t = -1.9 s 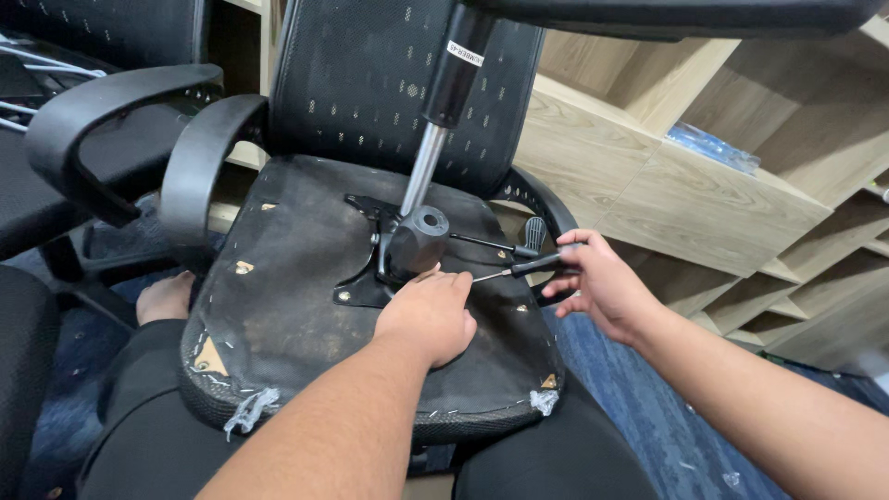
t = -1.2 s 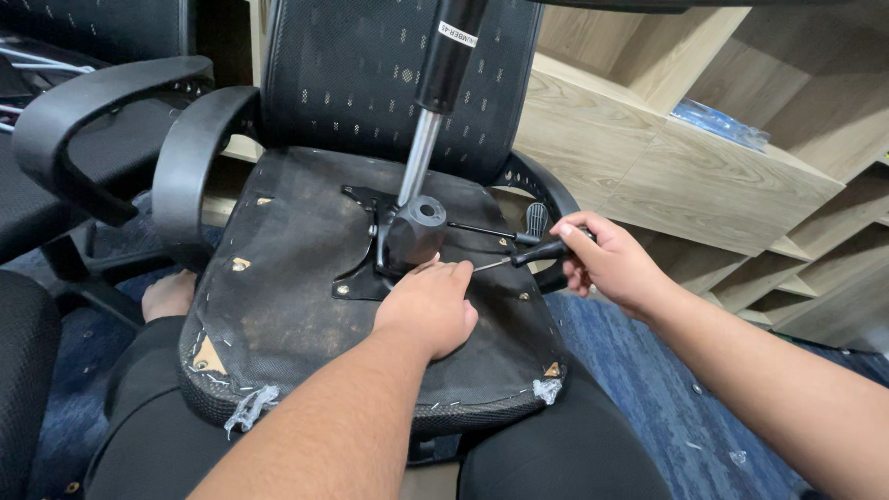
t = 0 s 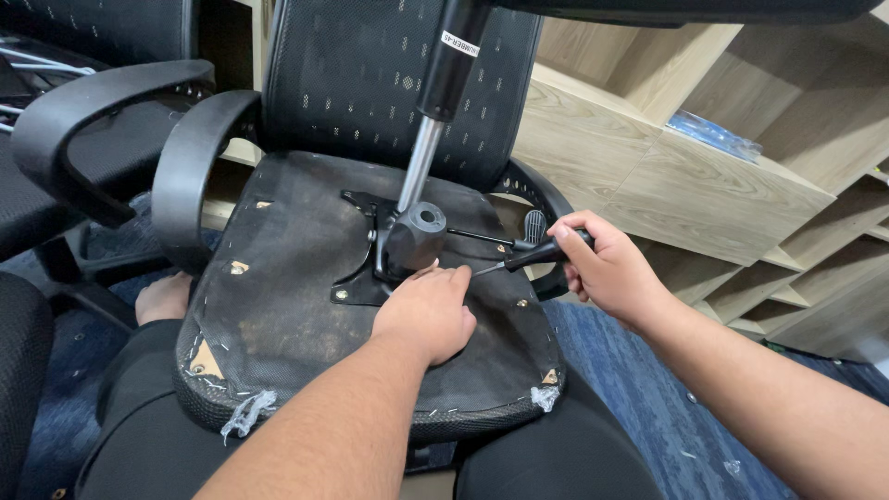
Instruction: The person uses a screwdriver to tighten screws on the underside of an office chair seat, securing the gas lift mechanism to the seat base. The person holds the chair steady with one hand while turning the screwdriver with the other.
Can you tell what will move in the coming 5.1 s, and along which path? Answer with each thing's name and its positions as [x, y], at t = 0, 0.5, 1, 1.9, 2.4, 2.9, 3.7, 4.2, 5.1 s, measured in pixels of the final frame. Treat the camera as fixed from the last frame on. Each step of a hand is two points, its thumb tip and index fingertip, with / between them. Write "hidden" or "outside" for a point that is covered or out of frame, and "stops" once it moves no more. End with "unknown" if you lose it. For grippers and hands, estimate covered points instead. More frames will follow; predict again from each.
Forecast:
right hand: [560, 232]/[552, 235] [565, 229]/[554, 232] [564, 233]/[552, 230] [565, 228]/[550, 238] [564, 250]/[557, 222] [567, 237]/[557, 227] [567, 233]/[553, 235] [563, 240]/[557, 232] [563, 240]/[553, 228]

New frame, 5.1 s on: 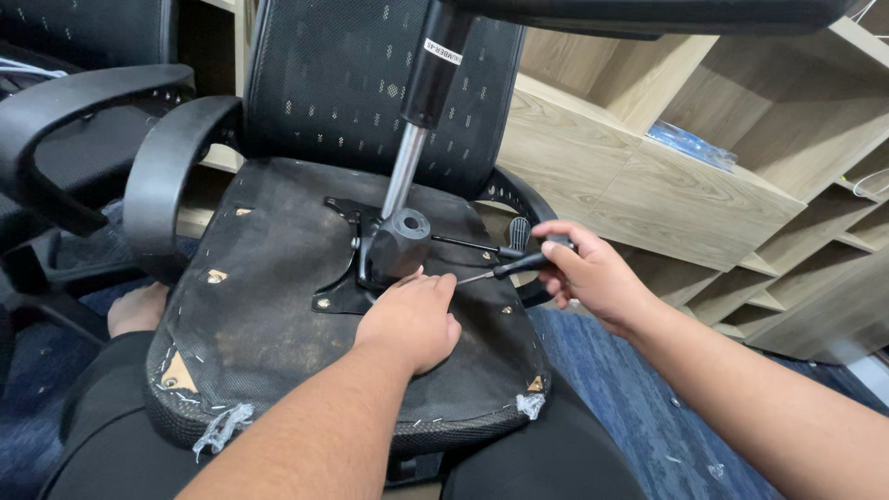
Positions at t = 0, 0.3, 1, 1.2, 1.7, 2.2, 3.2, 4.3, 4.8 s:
left hand: [449, 316]/[443, 296] [449, 318]/[442, 296] [449, 318]/[441, 300] [449, 316]/[442, 299] [449, 317]/[442, 297] [448, 317]/[441, 297] [449, 317]/[441, 299] [447, 326]/[442, 291] [431, 330]/[430, 307]

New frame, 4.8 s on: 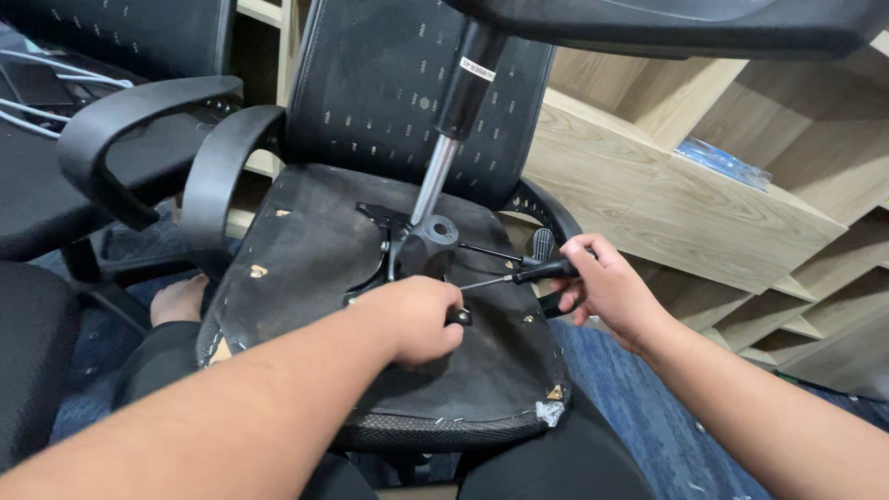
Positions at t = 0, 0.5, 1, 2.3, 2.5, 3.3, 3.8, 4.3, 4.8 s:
left hand: [453, 333]/[452, 311] [534, 176]/[502, 199] [246, 256]/[242, 260] [205, 274]/[203, 276] [205, 278]/[204, 281] [204, 278]/[203, 277] [206, 271]/[206, 276] [203, 280]/[205, 279] [205, 280]/[206, 279]
right hand: [574, 252]/[563, 253] [568, 271]/[561, 246] [553, 254]/[553, 259] [559, 270]/[562, 261] [559, 270]/[562, 259] [559, 271]/[562, 258] [559, 262]/[564, 249] [556, 260]/[556, 253] [554, 257]/[555, 251]

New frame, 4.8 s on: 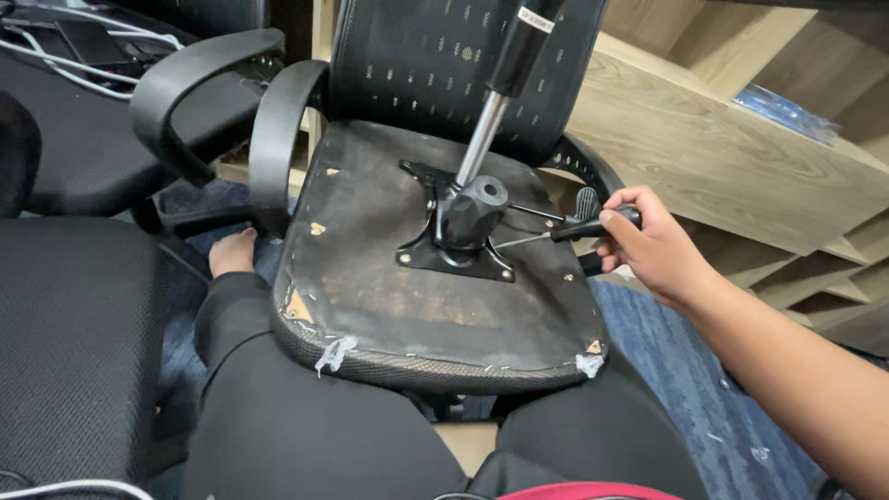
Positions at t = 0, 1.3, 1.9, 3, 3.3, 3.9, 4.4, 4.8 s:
left hand: [254, 231]/[255, 230] [534, 254]/[531, 248] [521, 294]/[526, 260] [517, 272]/[525, 242] [519, 277]/[522, 248] [518, 274]/[521, 244] [514, 274]/[520, 251] [513, 274]/[518, 255]
right hand: [606, 215]/[607, 209] [610, 215]/[605, 211] [610, 210]/[600, 214] [618, 205]/[616, 209] [619, 219]/[622, 196] [624, 209]/[616, 205] stops

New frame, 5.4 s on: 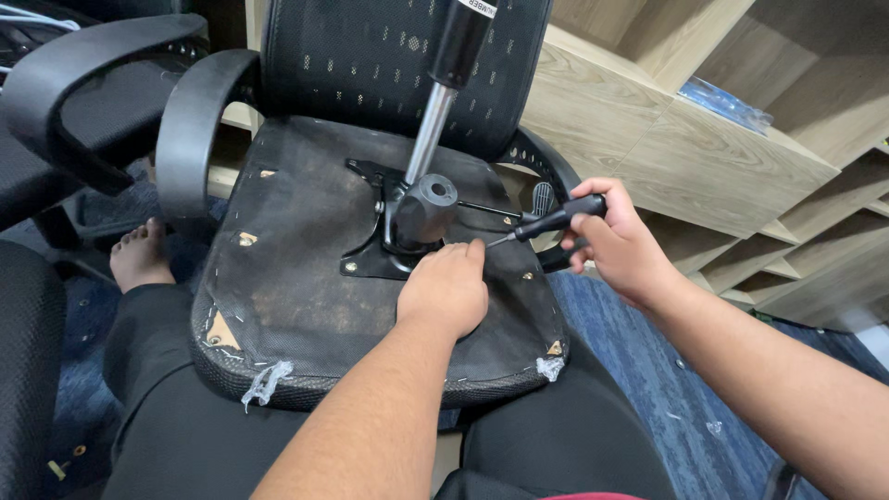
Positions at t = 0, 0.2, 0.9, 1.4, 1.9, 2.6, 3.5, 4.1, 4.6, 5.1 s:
right hand: [579, 219]/[576, 200] [583, 209]/[571, 205] [576, 206]/[567, 206] [577, 211]/[569, 204] [581, 203]/[567, 213] [577, 219]/[575, 205] [579, 218]/[573, 199] [580, 201]/[570, 204] [580, 205]/[569, 204] [583, 215]/[576, 197]

